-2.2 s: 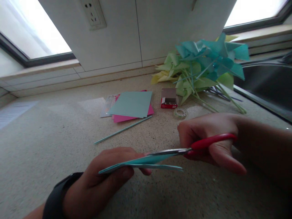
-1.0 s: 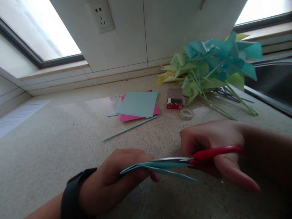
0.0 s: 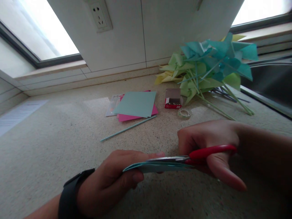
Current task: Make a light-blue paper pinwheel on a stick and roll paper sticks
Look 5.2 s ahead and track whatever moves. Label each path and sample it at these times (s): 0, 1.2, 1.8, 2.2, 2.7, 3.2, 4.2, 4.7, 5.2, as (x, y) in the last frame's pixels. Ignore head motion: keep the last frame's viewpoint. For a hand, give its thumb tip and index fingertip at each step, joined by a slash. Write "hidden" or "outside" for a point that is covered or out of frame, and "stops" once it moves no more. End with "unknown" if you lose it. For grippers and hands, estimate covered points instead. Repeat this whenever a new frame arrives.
light-blue paper square with diagonal cuts: (153, 167) (154, 166) (146, 157) (136, 141) (130, 129) (136, 131) (147, 163) (119, 141) (119, 144)
red-handled scissors: (194, 157) (191, 156) (180, 123) (171, 111) (171, 111) (156, 127) (159, 135) (183, 131) (182, 138)
left hand: (146, 177)/(168, 156) (147, 174)/(171, 156) (137, 159)/(154, 146) (131, 143)/(142, 143) (127, 130)/(131, 119) (134, 135)/(126, 131) (140, 166)/(145, 167) (118, 131)/(123, 125) (116, 129)/(128, 126)
right hand: (232, 184)/(214, 171) (221, 185)/(215, 172) (179, 140)/(186, 139) (164, 119)/(176, 121) (166, 116)/(175, 120) (139, 140)/(151, 141) (154, 158)/(164, 155) (195, 130)/(195, 152) (194, 133)/(199, 162)

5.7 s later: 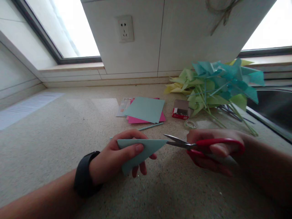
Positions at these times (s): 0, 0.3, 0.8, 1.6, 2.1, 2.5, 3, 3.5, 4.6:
light-blue paper square with diagonal cuts: (139, 152) (144, 151) (145, 157) (147, 165) (145, 159) (145, 158) (145, 157) (144, 157) (151, 165)
red-handled scissors: (199, 148) (203, 152) (203, 157) (203, 163) (198, 157) (197, 156) (196, 155) (195, 154) (199, 162)
left hand: (143, 146)/(147, 144) (147, 150)/(156, 153) (147, 159)/(159, 158) (147, 169)/(165, 166) (147, 162)/(162, 159) (146, 162)/(161, 162) (146, 161)/(161, 163) (146, 160)/(159, 160) (152, 170)/(169, 168)
right hand: (219, 156)/(213, 169) (225, 160)/(220, 171) (230, 169)/(220, 174) (248, 187)/(222, 177) (229, 175)/(215, 169) (224, 173)/(214, 168) (220, 173)/(214, 167) (214, 174)/(214, 166) (226, 187)/(216, 172)

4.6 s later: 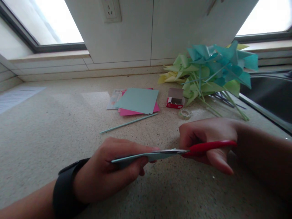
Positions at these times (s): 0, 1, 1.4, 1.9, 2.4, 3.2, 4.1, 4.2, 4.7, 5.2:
light-blue paper square with diagonal cuts: (144, 158) (146, 158) (146, 158) (146, 166) (146, 168) (146, 167) (145, 167) (145, 167) (146, 161) (174, 188)
red-handled scissors: (194, 150) (190, 151) (189, 151) (191, 159) (188, 161) (187, 161) (185, 159) (187, 160) (183, 117) (214, 136)
left hand: (144, 163)/(163, 158) (150, 165)/(167, 161) (150, 165)/(166, 164) (152, 174)/(172, 165) (152, 176)/(172, 169) (153, 177)/(175, 169) (153, 176)/(171, 166) (154, 175)/(171, 165) (154, 176)/(165, 148) (175, 215)/(181, 162)
right hand: (224, 174)/(211, 158) (219, 179)/(210, 159) (216, 178)/(208, 160) (229, 188)/(213, 169) (212, 189)/(213, 171) (215, 190)/(213, 171) (203, 197)/(207, 184) (213, 204)/(208, 180) (175, 130)/(189, 130) (214, 142)/(212, 144)

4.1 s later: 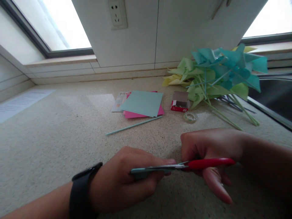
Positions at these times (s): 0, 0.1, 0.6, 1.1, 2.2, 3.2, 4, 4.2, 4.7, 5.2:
light-blue paper square with diagonal cuts: (151, 170) (151, 171) (152, 165) (182, 194) hidden outside outside outside hidden hidden
red-handled scissors: (193, 165) (194, 166) (191, 122) (230, 146) hidden hidden hidden hidden hidden hidden
left hand: (160, 180)/(177, 171) (160, 179)/(177, 170) (161, 180)/(172, 152) outside/(188, 167) unknown
right hand: (213, 205)/(216, 192) (223, 213)/(217, 188) (181, 134)/(195, 134) (221, 148)/(220, 150) unknown

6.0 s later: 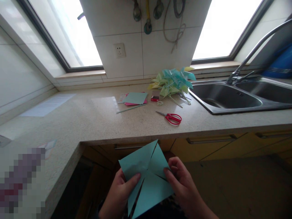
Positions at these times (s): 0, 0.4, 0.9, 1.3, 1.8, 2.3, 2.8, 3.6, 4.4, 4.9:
light-blue paper square with diagonal cuts: (147, 173) (148, 179) (150, 172) (150, 172) (150, 171) (148, 144) (146, 126) (141, 125) (142, 123) (142, 123)
red-handled scissors: (170, 117) (170, 117) (170, 117) (170, 117) (170, 117) (170, 117) (170, 117) (170, 117) (170, 117) (173, 131)
left hand: (139, 173)/(136, 165) (138, 175)/(136, 167) (135, 172)/(136, 162) (135, 169)/(136, 162) (134, 169)/(136, 160) (133, 147)/(131, 135) (136, 127)/(132, 118) (130, 132)/(133, 122) (140, 142)/(143, 136) (144, 144)/(148, 139)
right hand: (165, 167)/(167, 170) (165, 171)/(162, 165) (165, 165)/(162, 165) (165, 164)/(162, 164) (166, 163)/(163, 163) (166, 138)/(169, 129) (159, 124)/(156, 120) (157, 129)/(151, 127) (175, 121)/(175, 122) (173, 138)/(172, 138)

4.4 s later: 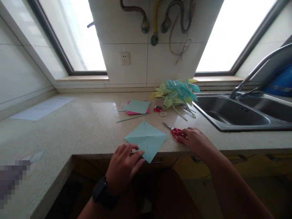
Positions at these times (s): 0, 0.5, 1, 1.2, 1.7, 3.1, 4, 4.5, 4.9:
light-blue paper square with diagonal cuts: (146, 139) (147, 140) (147, 140) (147, 140) (147, 142) (145, 145) (143, 146) stops
red-handled scissors: (175, 132) (181, 152) (174, 162) (166, 159) (163, 157) (159, 159) (175, 190) stops
left hand: (142, 159)/(145, 152) (146, 162)/(150, 157) (139, 159)/(139, 164) (141, 159)/(141, 162) (146, 160)/(145, 162) (152, 169)/(153, 173) (150, 167)/(150, 172) stops
right hand: (179, 135)/(179, 137) (181, 159)/(178, 158) (160, 168)/(164, 165) (155, 166)/(158, 161) (151, 166)/(156, 160) (150, 168)/(157, 166) (172, 201)/(181, 200) stops

